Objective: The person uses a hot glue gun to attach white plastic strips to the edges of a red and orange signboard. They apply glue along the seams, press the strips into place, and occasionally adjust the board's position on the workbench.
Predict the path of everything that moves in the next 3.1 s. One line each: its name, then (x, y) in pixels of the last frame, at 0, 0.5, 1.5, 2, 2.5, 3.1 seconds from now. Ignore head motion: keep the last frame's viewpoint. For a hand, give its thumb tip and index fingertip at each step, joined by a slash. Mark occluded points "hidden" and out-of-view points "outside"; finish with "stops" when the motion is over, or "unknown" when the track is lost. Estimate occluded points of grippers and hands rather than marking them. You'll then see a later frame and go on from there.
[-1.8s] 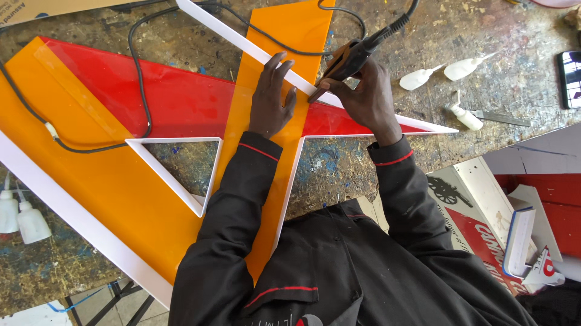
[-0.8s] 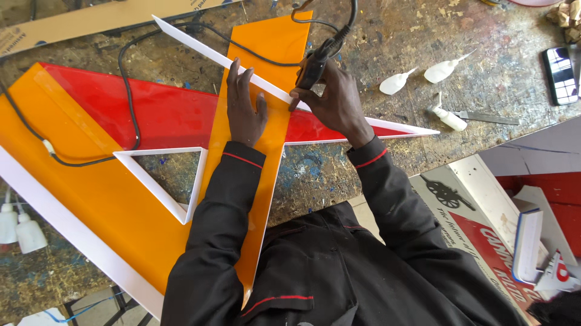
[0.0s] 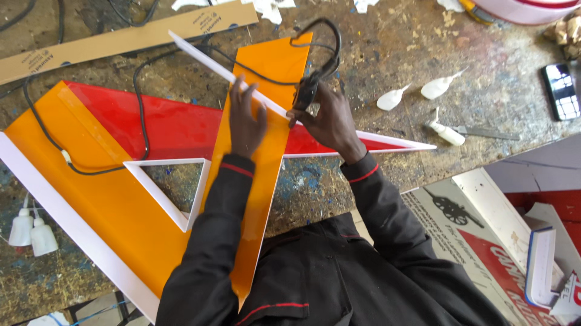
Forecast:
red and orange signboard: (198, 145) (195, 143) (220, 210) (218, 202) stops
black corded heating tool: (306, 93) (303, 92) (309, 151) (320, 166) (321, 155) (353, 161)
long white plastic strip: (277, 109) (286, 168) (286, 168) (286, 168) (286, 168) (298, 168)
left hand: (263, 104)/(258, 85) (279, 180)/(279, 149) (173, 158)/(165, 152) (134, 92)/(124, 81) unknown
right hand: (291, 114)/(299, 100) (288, 117)/(297, 96) (296, 174)/(313, 160) (299, 184)/(316, 166) (304, 174)/(315, 154) (322, 177)/(340, 157)

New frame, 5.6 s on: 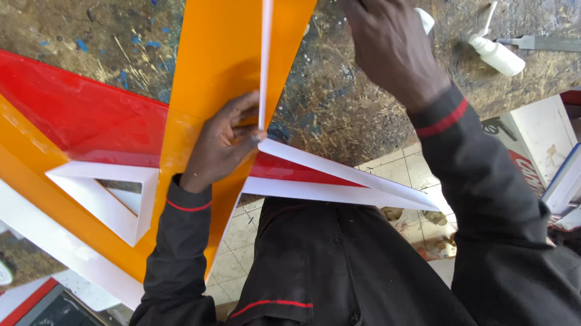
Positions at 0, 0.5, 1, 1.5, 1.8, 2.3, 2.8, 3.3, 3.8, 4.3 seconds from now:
left hand: (263, 138)/(258, 98) (263, 139)/(267, 111) (264, 141)/(265, 109) (269, 140)/(273, 111) (268, 139)/(272, 114) (267, 135)/(271, 116) (264, 134)/(269, 118) (264, 135)/(263, 123) (265, 134)/(263, 134) (270, 146)/(261, 136)

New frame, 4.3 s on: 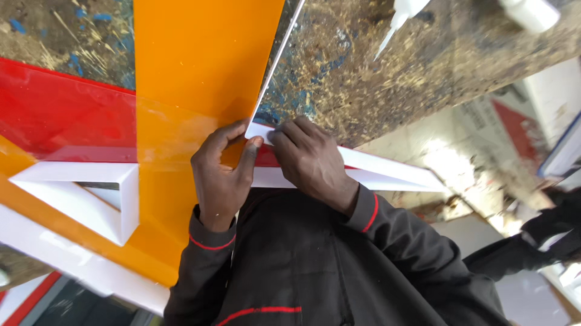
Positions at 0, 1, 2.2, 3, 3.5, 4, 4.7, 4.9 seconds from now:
red and orange signboard: (123, 139) (166, 202) (187, 213) (187, 213) (187, 213) (187, 213) (168, 194) (148, 173)
long white plastic strip: (251, 127) (245, 135) (247, 134) (247, 134) (246, 139) (251, 133) (247, 128) (247, 126)
left hand: (258, 142)/(248, 131) (255, 151)/(246, 141) (245, 144)/(228, 134) (245, 143)/(230, 136) (243, 146)/(234, 134) (243, 131)/(242, 133) stops
right hand: (272, 147)/(274, 148) (266, 114)/(265, 118) (257, 105)/(246, 118) (259, 105)/(243, 114) unknown

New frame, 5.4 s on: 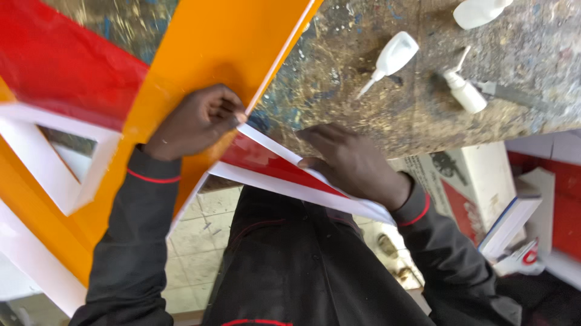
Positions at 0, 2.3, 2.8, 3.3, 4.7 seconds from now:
black corded heating tool: hidden hidden hidden (369, 85) (232, 190)
long white plastic strip: (245, 120) (248, 107) (245, 119) (252, 110) (248, 110)
left hand: (240, 127)/(242, 108) (246, 112)/(238, 100) (240, 121)/(233, 113) (244, 117)/(236, 109) (244, 125)/(237, 107)

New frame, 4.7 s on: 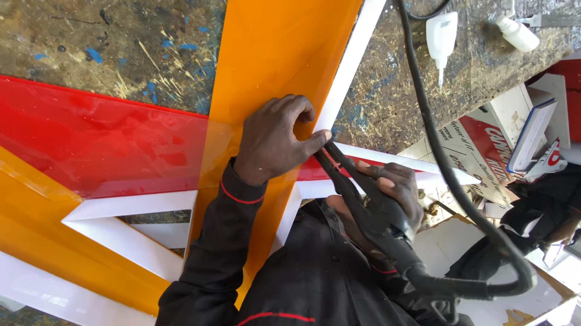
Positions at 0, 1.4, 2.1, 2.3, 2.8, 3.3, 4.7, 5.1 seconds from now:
black corded heating tool: (377, 217) (377, 207) (375, 206) (375, 206) (379, 205) (381, 203) (364, 168) (361, 158)
long white plastic strip: (324, 127) (323, 126) (322, 126) (321, 126) (322, 126) (321, 127) (328, 117) (352, 75)
left hand: (325, 143)/(310, 127) (326, 139)/(307, 131) (326, 138)/(308, 131) (325, 137)/(308, 130) (326, 138)/(308, 131) (325, 138)/(308, 130) (330, 130)/(317, 125) (323, 131)/(323, 134)
right hand: (321, 198)/(378, 184) (329, 190)/(365, 174) (326, 192)/(364, 172) (331, 196)/(357, 172) (332, 194)/(366, 169) (328, 197)/(368, 168) (334, 179)/(352, 175) (331, 180)/(360, 169)

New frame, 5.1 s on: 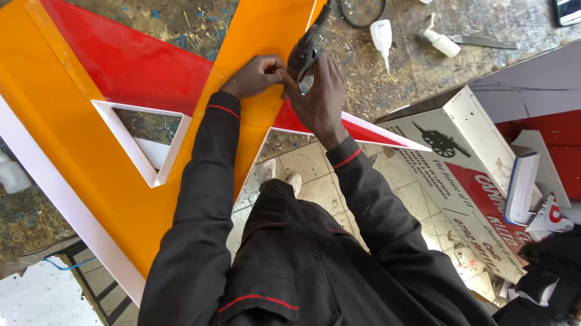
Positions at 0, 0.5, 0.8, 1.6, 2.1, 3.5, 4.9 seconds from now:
long white plastic strip: (307, 29) (295, 50) (281, 75) (283, 67) (280, 68) (284, 68) (288, 67)
left hand: (290, 76)/(290, 78) (297, 75)/(295, 81) (295, 77)/(294, 83) (295, 77)/(294, 81) (291, 76)/(292, 79) (295, 81)/(295, 78) (263, 117)/(263, 84)

